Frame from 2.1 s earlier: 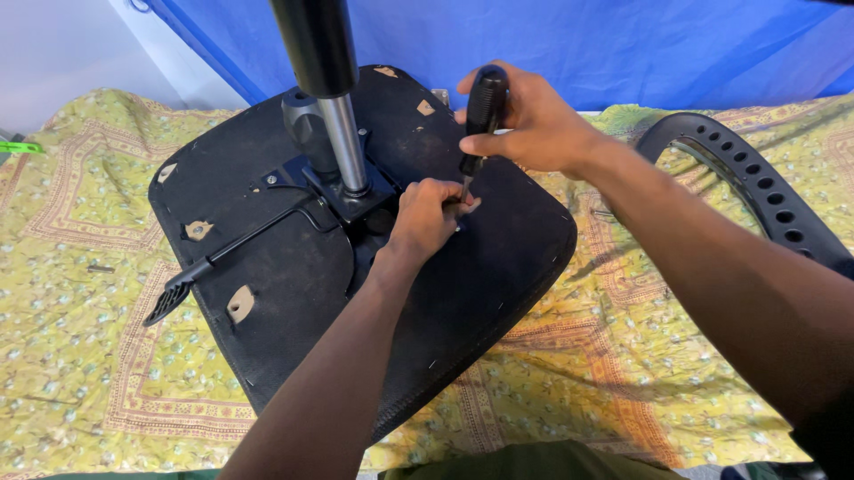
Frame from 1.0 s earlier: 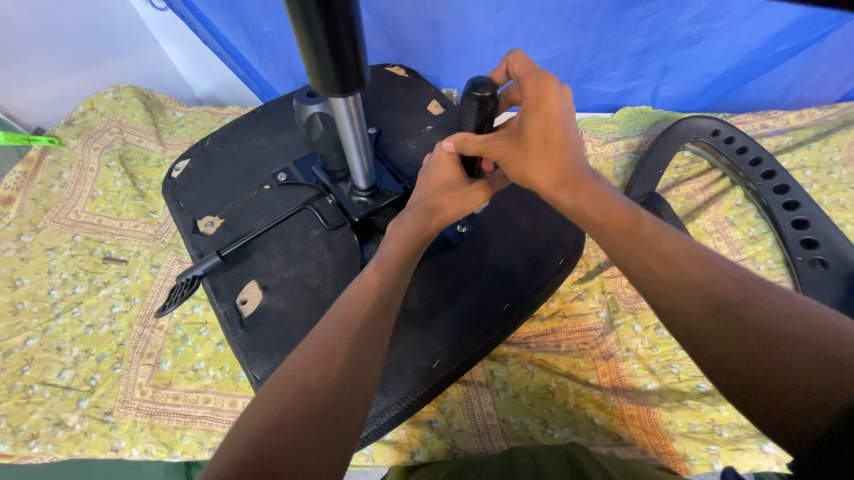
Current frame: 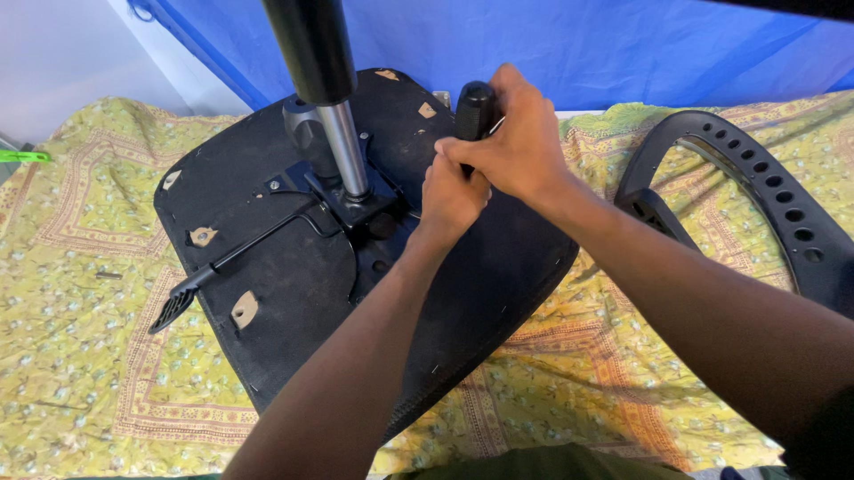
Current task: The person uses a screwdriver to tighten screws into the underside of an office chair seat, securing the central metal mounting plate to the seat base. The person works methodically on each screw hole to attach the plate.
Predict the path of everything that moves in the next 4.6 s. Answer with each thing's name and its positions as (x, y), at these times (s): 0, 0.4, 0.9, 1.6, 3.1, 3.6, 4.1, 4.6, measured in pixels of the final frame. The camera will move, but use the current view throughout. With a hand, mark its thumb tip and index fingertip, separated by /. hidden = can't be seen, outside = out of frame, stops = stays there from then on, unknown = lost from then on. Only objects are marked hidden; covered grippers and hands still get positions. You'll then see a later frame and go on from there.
black-handled screwdriver: (468, 144) (466, 139) (470, 146) (478, 153) (467, 154) (457, 153) (450, 149) (469, 145)
left hand: (487, 163)/(485, 166) (487, 155)/(485, 167) (492, 155)/(491, 165) (496, 169)/(493, 184) (486, 173)/(475, 173) (485, 166)/(485, 188) (480, 168)/(480, 170) (487, 163)/(486, 173)
right hand: (442, 147)/(489, 110) (451, 147)/(452, 102) (448, 151)/(450, 97) (446, 151)/(485, 105) (434, 148)/(480, 114) (433, 157)/(433, 114) (417, 150)/(457, 113) (432, 139)/(452, 107)

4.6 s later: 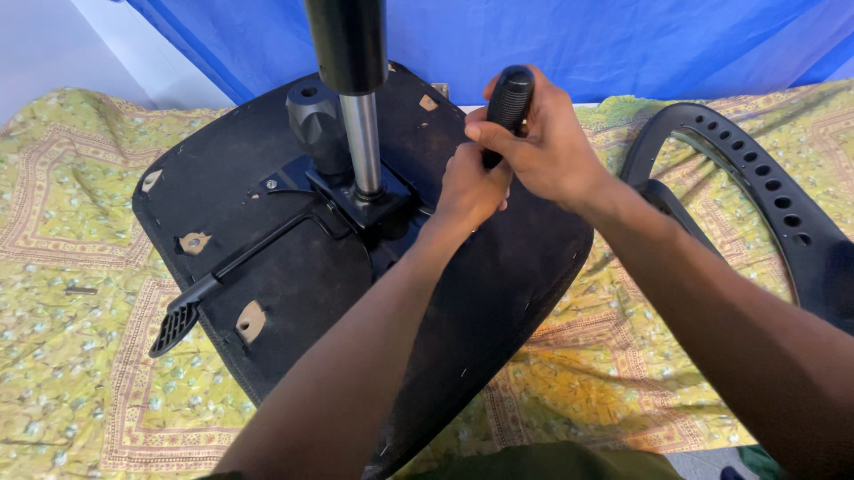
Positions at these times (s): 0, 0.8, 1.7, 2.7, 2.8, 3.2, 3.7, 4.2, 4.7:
black-handled screwdriver: (499, 136) (506, 147) (492, 136) (492, 134) (489, 136) (480, 142) (488, 139) (487, 145) (499, 139)
left hand: (512, 154)/(509, 165) (524, 162)/(516, 168) (514, 147)/(496, 148) (514, 153)/(506, 175) (517, 158)/(499, 187) (502, 151)/(492, 169) (510, 155)/(503, 176) (505, 161)/(494, 163) (516, 160)/(511, 173)
right hand: (470, 129)/(489, 95) (477, 71)/(495, 116) (463, 119)/(491, 105) (463, 120)/(477, 90) (486, 127)/(476, 84) (448, 129)/(499, 81) (480, 138)/(472, 89) (456, 132)/(507, 96) (471, 132)/(489, 96)

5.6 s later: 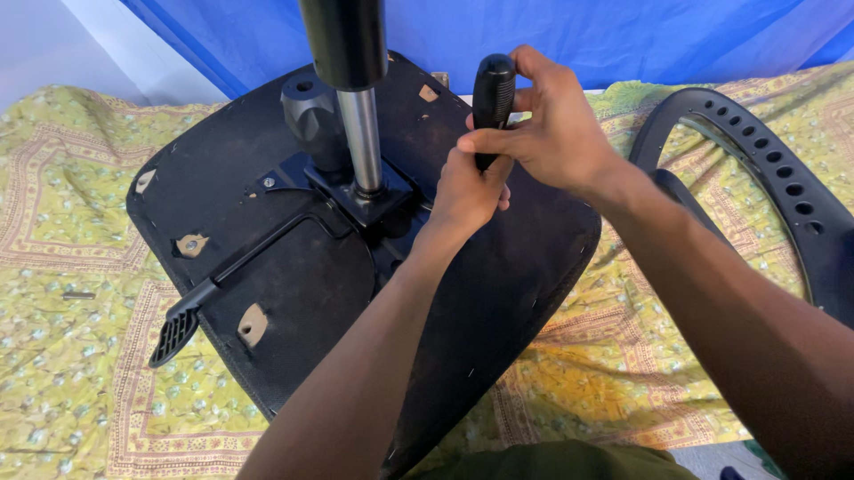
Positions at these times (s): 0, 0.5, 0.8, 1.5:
left hand: (510, 154)/(505, 165) (517, 162)/(508, 181) (511, 161)/(506, 185) (512, 154)/(499, 175)
right hand: (463, 140)/(488, 88) (465, 139)/(500, 88) (472, 144)/(472, 102) (464, 142)/(484, 98)

